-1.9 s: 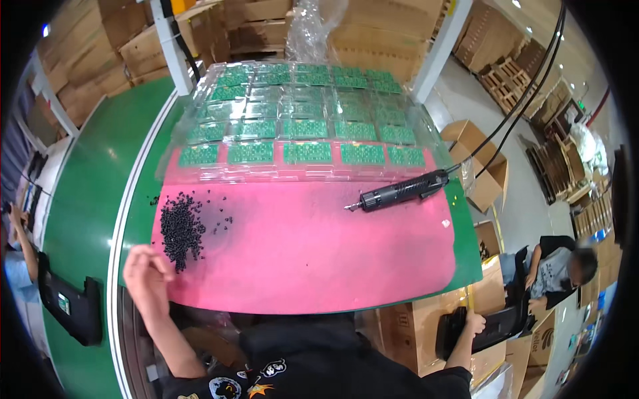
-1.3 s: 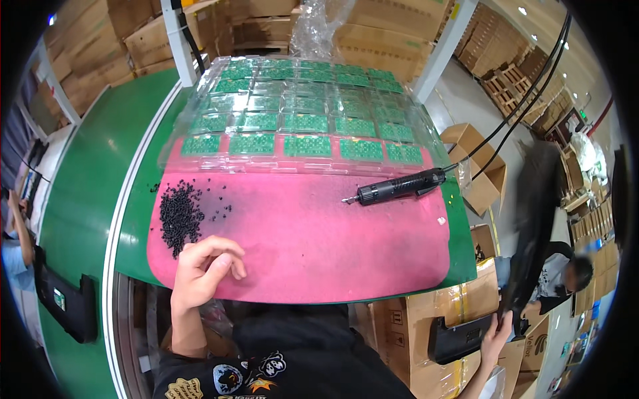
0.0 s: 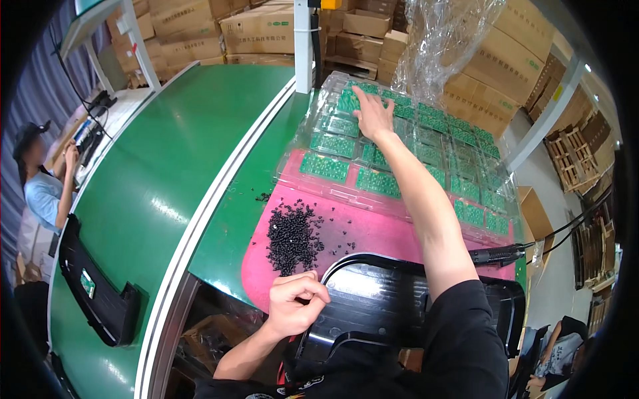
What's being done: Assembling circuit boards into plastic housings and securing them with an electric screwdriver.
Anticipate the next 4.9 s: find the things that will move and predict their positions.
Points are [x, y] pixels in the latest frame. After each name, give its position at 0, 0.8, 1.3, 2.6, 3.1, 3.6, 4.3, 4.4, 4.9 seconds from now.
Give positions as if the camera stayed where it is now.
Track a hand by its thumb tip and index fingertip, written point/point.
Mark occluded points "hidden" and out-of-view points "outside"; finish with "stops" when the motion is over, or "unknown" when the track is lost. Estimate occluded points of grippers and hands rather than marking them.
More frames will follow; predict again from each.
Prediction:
green circuit board: [361, 100] [477, 276] [445, 309] stops
black electric screwdriver: [489, 256] [489, 256] [489, 256] [489, 256] [495, 229] [515, 299] [517, 338] [514, 337] [512, 330]
pinch of small black screws: hidden hidden hidden hidden hidden hidden [454, 313] [452, 311] [470, 315]
left hand: [324, 293]/[324, 296] [440, 300]/[449, 255] [420, 318]/[434, 292] [291, 254]/[311, 237] [303, 240]/[307, 234] [452, 302]/[457, 294] [443, 318]/[444, 309] [439, 318]/[440, 308] [439, 301]/[445, 297]
right hand: [357, 114]/[357, 90] [475, 296]/[503, 234] [455, 324]/[465, 297] [521, 260]/[524, 242] [514, 215]/[504, 207] [576, 290]/[561, 276] [558, 366]/[559, 333] [558, 364]/[558, 331] [552, 352]/[545, 314]

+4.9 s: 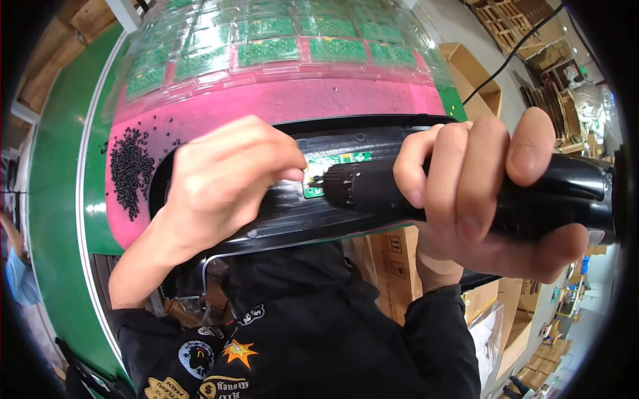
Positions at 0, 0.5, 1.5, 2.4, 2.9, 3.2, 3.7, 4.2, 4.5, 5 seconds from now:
black electric screwdriver: [464, 195] [478, 120] [465, 124] [435, 112] [410, 74] [431, 126] [437, 157] [432, 153] [429, 156] [440, 192]
pinch of small black screws: [313, 181] hidden hidden hidden hidden hidden [291, 177] hidden hidden hidden
left hand: [290, 169]/[293, 159] [298, 165]/[281, 167] [303, 191]/[300, 180] [292, 139]/[269, 146] [278, 158]/[274, 150] [285, 171]/[282, 159] [296, 185]/[299, 162] [291, 169]/[290, 159] [290, 166]/[289, 156] [298, 188]/[297, 173]
right hand: [570, 264]/[529, 154] [504, 93]/[452, 79] [509, 100]/[443, 79] [481, 86]/[381, 70] [348, 61]/[315, 74] [505, 110]/[387, 77] [571, 151]/[472, 77] [487, 158]/[381, 118] [399, 207]/[347, 138] [557, 290]/[486, 153]

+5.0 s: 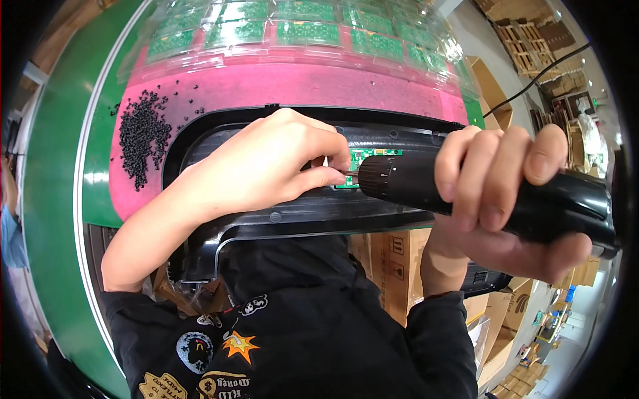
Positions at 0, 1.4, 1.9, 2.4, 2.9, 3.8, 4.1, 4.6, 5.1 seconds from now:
black plastic housing: [327, 178] [327, 178] [327, 178] [336, 196] [217, 69] hidden hidden [35, 285] [35, 285]
green circuit board: [367, 163] [367, 163] [367, 163] [377, 185] [167, 72] hidden hidden [37, 284] [37, 284]
black electric screwdriver: [479, 195] [504, 148] [499, 131] [421, 97] stops
black plastic housing: [481, 279] [481, 279] [481, 279] [481, 279] [481, 279] [481, 279] [501, 282] [505, 140] [331, 182]
left hand: [331, 174]/[332, 159] [321, 175]/[335, 153] [165, 163]/[154, 185] [190, 266]/[209, 226] [78, 307]/[83, 255] [49, 221]/[50, 206] [49, 198]/[60, 176] [160, 182]/[175, 162] [197, 210]/[195, 211]
right hand: [577, 281]/[542, 165] [548, 165]/[485, 124] [531, 136]/[473, 112] [488, 95]/[474, 81] [398, 374]/outside [488, 224]/[498, 230] [469, 256]/[471, 262] [496, 251]/[499, 257] [438, 158]/[446, 141]

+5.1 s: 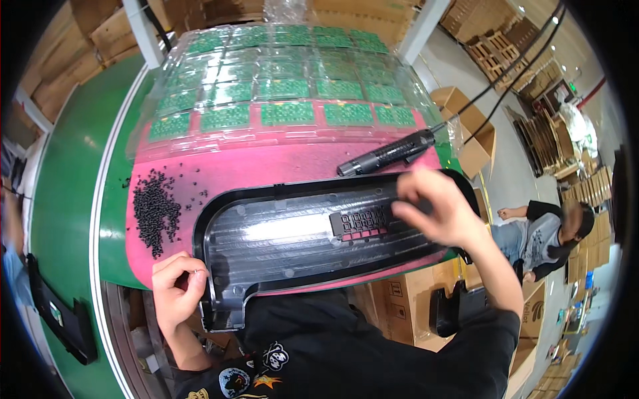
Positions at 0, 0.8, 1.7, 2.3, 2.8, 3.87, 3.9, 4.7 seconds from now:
black electric screwdriver: [389, 154] [389, 154] [389, 154] [389, 154] [389, 154] [389, 154] [389, 154] [361, 123]
black plastic housing: [329, 234] [329, 234] [329, 234] [329, 234] [329, 234] [283, 238] [284, 238] [298, 241]
green circuit board: hidden [295, 33] [218, 130] [337, 181] [329, 224] stops
left hand: [205, 270]/[204, 271] [199, 278]/[193, 289] [207, 227]/[194, 178] [304, 192]/[314, 155] [298, 246]/[299, 210] [207, 165]/[202, 150] [193, 167]/[190, 153] [165, 180]/[163, 175]
right hand: [400, 208]/[404, 193] [312, 48]/[298, 30] [226, 138]/[216, 129] [376, 204]/[382, 156] [362, 238]/[358, 202] [401, 200]/[409, 161] [409, 191]/[418, 153] [368, 100]/[355, 97]

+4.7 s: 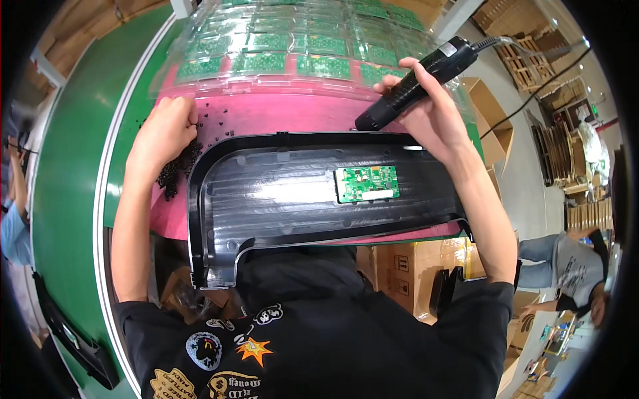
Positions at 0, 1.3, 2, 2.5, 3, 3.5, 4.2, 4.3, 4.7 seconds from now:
black electric screwdriver: [416, 86] [488, 210] [477, 212] [468, 207] [473, 187] [487, 143] [473, 123] [472, 119] [473, 161]
pinch of small black screws: hidden [374, 190] [362, 187] [360, 184] [372, 179] hidden hidden hidden hidden
left hand: [187, 124]/[186, 119] [350, 187]/[363, 165] [343, 187]/[354, 165] [346, 187]/[356, 167] [328, 180]/[346, 171] [342, 170]/[335, 167] [336, 198]/[334, 189] [335, 197]/[331, 190] [339, 191]/[338, 183]
right hand: [424, 66]/[408, 62] [575, 259]/[565, 201] [558, 279]/[549, 202] [553, 278]/[540, 194] [572, 229]/[539, 162] [521, 123]/[485, 107] [477, 99]/[451, 99] [472, 101]/[445, 99] [540, 155]/[497, 123]

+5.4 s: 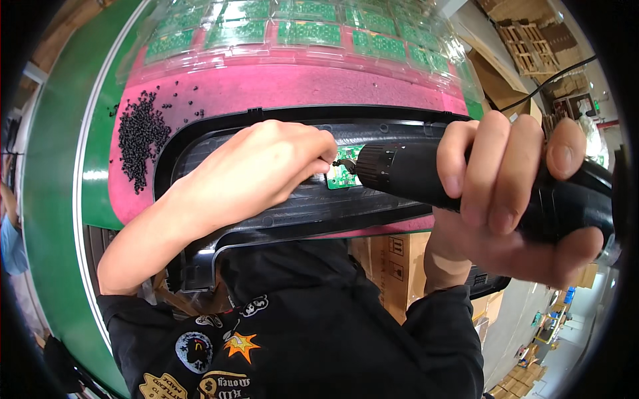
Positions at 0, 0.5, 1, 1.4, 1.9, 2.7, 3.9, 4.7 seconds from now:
black electric screwdriver: [479, 180] [470, 166] [459, 117] [437, 96] [458, 120] [465, 165] [466, 177] [490, 187]
left hand: [323, 169]/[326, 154] [322, 166]/[322, 152] [311, 161]/[312, 151] [311, 153]/[310, 145] [311, 161]/[311, 150] [322, 175]/[328, 160] [319, 188]/[323, 170] [329, 188]/[328, 171]
right hand: [584, 241]/[546, 128] [581, 226]/[539, 133] [505, 107]/[435, 71] [451, 77]/[395, 60] [509, 102]/[431, 69] [530, 179]/[449, 117] [572, 197]/[506, 120] [586, 235]/[553, 162]

